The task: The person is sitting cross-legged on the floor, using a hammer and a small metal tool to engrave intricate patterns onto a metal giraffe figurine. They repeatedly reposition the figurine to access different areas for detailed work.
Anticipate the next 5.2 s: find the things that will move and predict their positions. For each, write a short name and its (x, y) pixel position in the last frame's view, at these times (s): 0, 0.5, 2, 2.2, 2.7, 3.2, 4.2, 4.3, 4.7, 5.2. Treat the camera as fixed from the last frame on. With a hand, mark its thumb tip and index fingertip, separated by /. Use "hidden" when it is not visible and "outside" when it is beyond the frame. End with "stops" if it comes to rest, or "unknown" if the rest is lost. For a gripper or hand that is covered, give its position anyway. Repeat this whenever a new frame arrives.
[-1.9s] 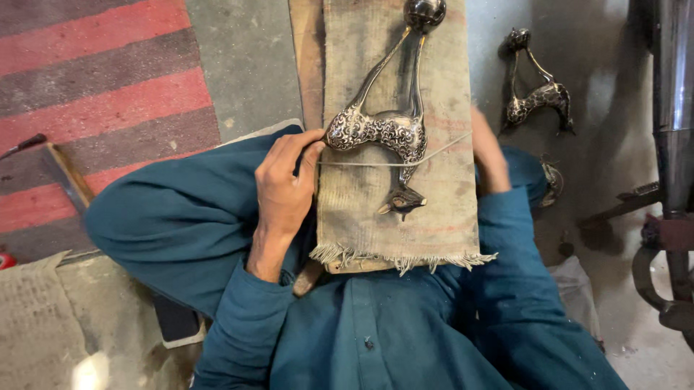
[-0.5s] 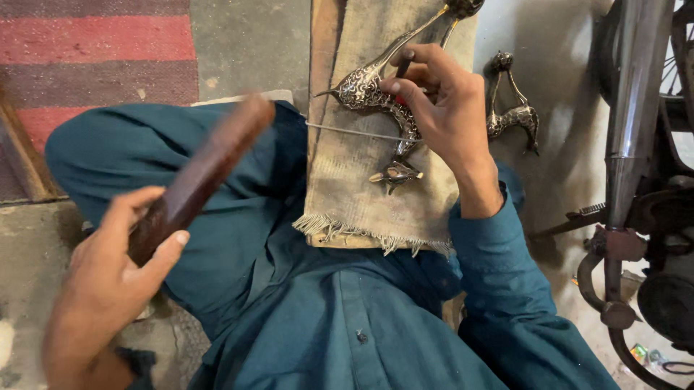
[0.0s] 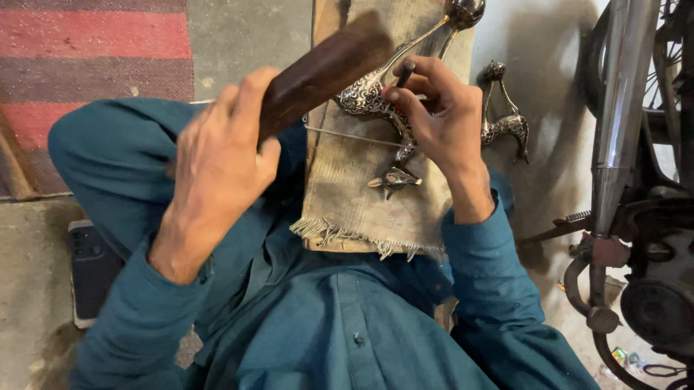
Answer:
large engraved metal giraffe figurine: (382, 104) (382, 104) (382, 104) (382, 104) (382, 104) (382, 104) (392, 99) (397, 96) (434, 101) (433, 131)
dark wooden mallet stick: (284, 97) (283, 71) (277, 40) (283, 36) outside (240, 17) (325, 202) stops
small metal engraving chisel: (402, 80) (399, 83) (400, 76) (400, 79) (407, 65) (425, 63) (467, 145) (472, 145) (456, 145) (456, 178)
thin pale holding cord: (358, 138) (358, 138) (358, 138) (358, 138) (358, 138) (358, 138) (393, 134) (398, 131) (403, 135) (405, 157)
left hand: (269, 140)/(268, 73) (262, 88)/(301, 23) (254, 65)/(295, 2) (254, 48)/outside (271, 38)/outside (236, 57)/(275, 1) (339, 86)/(343, 72) (359, 80)/(367, 64) (484, 42)/(480, 37) (451, 62)/(454, 72)
right hand: (389, 90)/(400, 64) (391, 88)/(400, 65) (395, 87)/(397, 59) (398, 85)/(398, 59) (400, 75)/(404, 44) (425, 57)/(430, 36) (448, 141)/(456, 132) (453, 138)/(459, 133) (438, 137)/(441, 116) (436, 164)/(450, 155)

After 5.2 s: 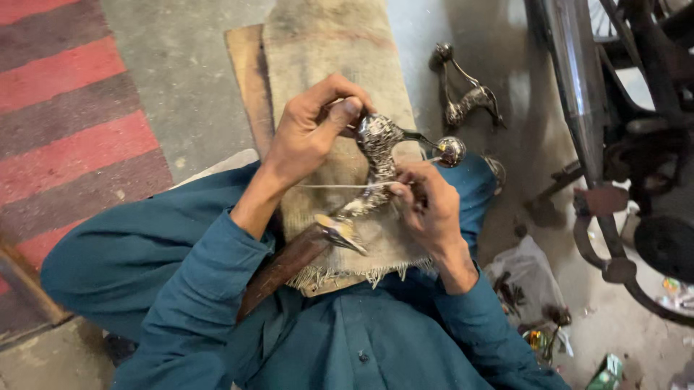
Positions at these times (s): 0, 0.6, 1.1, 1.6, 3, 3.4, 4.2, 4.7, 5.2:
large engraved metal giraffe figurine: (380, 154) (383, 177) (393, 202) (321, 99) (338, 140) (368, 124) (372, 127) (376, 132) (382, 137)
small metal engraving chisel: (416, 191) (424, 187) (424, 206) (424, 227) (423, 174) (416, 177) (442, 96) (421, 101) (427, 110)
thin pale holding cord: (363, 185) (373, 191) (354, 213) (336, 223) (369, 192) (378, 183) (355, 146) (371, 149) (374, 137)
left hand: (357, 104)/(366, 109) (374, 188)/(400, 140) (410, 172)/(433, 171) (297, 95)/(292, 68) (306, 188)/(304, 153) (365, 179)/(361, 152) (314, 127)/(314, 83) (330, 161)/(335, 117) (330, 154)/(347, 135)
right hand: (393, 183)/(403, 171) (400, 174)/(405, 175) (420, 191)/(420, 190) (395, 226)/(396, 224) (398, 185)/(415, 157) (396, 182)/(407, 171) (434, 86)/(432, 98) (406, 97)/(403, 84) (407, 116)/(400, 105)

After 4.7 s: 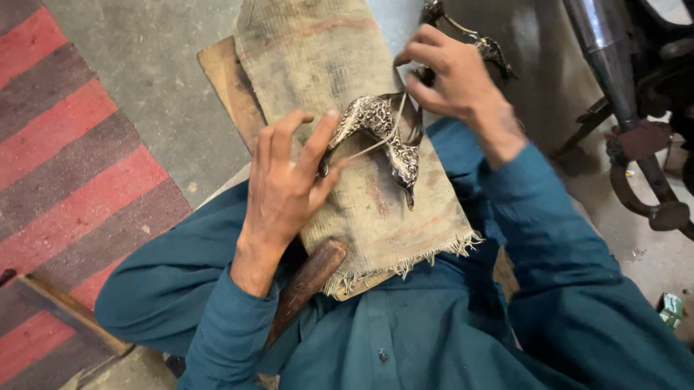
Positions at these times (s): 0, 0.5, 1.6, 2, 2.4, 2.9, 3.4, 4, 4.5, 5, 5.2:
dark wooden mallet stick: (297, 295) (297, 295) (275, 271) (277, 207) (283, 148) (274, 139) (296, 135) (279, 136) (307, 123) (281, 132) (282, 129)
small metal engraving chisel: (423, 74) (432, 82) (418, 113) (393, 126) (391, 124) (383, 130) (395, 122) (385, 134) (392, 125) (397, 123) (399, 122)
thin pale holding cord: (380, 143) (376, 128) (350, 148) stops
left hand: (338, 165)/(334, 119) (337, 155)/(350, 134) (292, 299)/(279, 273) (289, 235)/(255, 184) (270, 183)/(274, 112) (266, 139)/(302, 87) (278, 165)/(281, 97) (263, 135)/(305, 90) (284, 140)/(298, 79) (280, 132)/(312, 80) (277, 131)/(313, 78)
right hand: (405, 73)/(400, 59) (411, 94)/(401, 83) (406, 123)/(412, 101) (391, 131)/(386, 105) (388, 130)/(381, 112) (385, 133)/(380, 117) (389, 127)/(388, 112) (386, 126)/(389, 115) (389, 126)/(385, 114) stops

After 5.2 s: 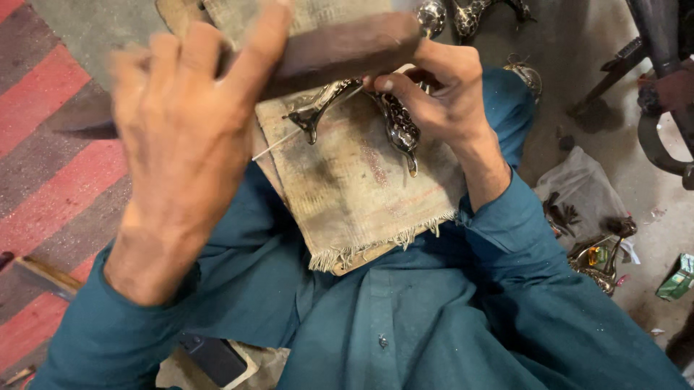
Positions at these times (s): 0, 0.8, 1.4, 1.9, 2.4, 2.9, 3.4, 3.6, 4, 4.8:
dark wooden mallet stick: (244, 76) (261, 75) (243, 63) (286, 50) (268, 36) (284, 46) (289, 48) (297, 40) (302, 28) (292, 10)
left hand: (241, 81)/outside (263, 142)/(225, 42) (226, 72)/(274, 14) (258, 103)/outside (235, 76)/(270, 5) (248, 102)/outside (226, 72)/(270, 7) (231, 57)/(270, 0) (236, 50)/outside (223, 44)/outside
right hand: (382, 76)/(375, 52) (394, 76)/(393, 51) (389, 86)/(387, 65) (393, 83)/(389, 65) (388, 82)/(387, 67) (391, 79)/(396, 57) (391, 79)/(393, 65) (390, 77)/(390, 57) stops

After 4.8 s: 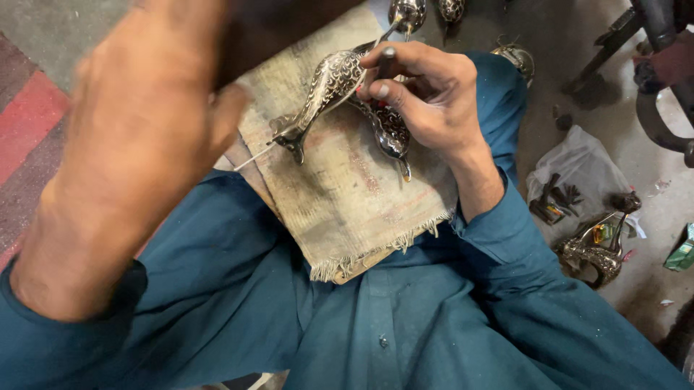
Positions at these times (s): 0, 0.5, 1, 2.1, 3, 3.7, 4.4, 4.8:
dark wooden mallet stick: (260, 30) (227, 41) (239, 65) (228, 41) (253, 49) (253, 48) (243, 42) (244, 32)
small metal engraving chisel: (383, 71) (415, 57) (392, 77) (382, 77) (392, 70) (389, 77) stops
left hand: (191, 74)/(232, 20) (194, 95)/outside (215, 130)/(200, 32) (215, 74)/outside (226, 94)/outside (221, 84)/outside (231, 70)/outside (229, 60)/outside
right hand: (376, 85)/(368, 60) (408, 63)/(407, 39) (384, 85)/(387, 62) (371, 90)/(376, 74) (384, 84)/(388, 50) (382, 89)/(389, 55) (381, 88)/(387, 61) (381, 87)/(385, 53)

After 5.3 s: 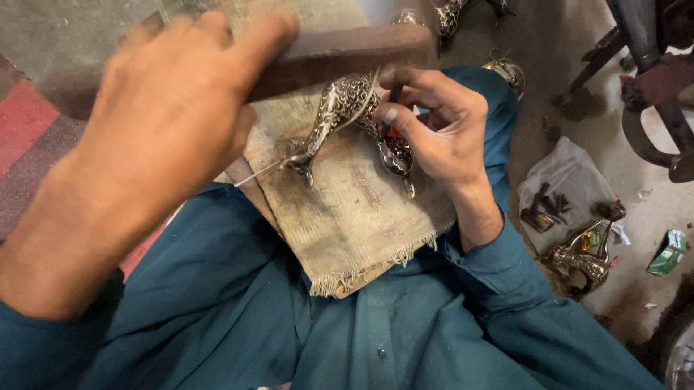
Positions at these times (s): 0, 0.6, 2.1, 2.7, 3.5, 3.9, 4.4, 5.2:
dark wooden mallet stick: (255, 70) (249, 64) (264, 91) (240, 109) (242, 104) (243, 94) (284, 73) (247, 70)
small metal engraving chisel: (393, 100) (393, 98) (390, 115) (391, 121) (397, 116) stops
left hand: (238, 82)/(279, 7) (237, 82)/outside (233, 131)/(253, 36) (241, 130)/(272, 43) (247, 113)/(275, 38) (248, 104)/(272, 42) (253, 108)/(279, 24) (249, 88)/(281, 21)
right hand: (388, 110)/(391, 79) (386, 110)/(388, 82) (383, 130)/(383, 97) (391, 129)/(390, 98) (393, 124)/(397, 96) (394, 122)/(396, 95) stops

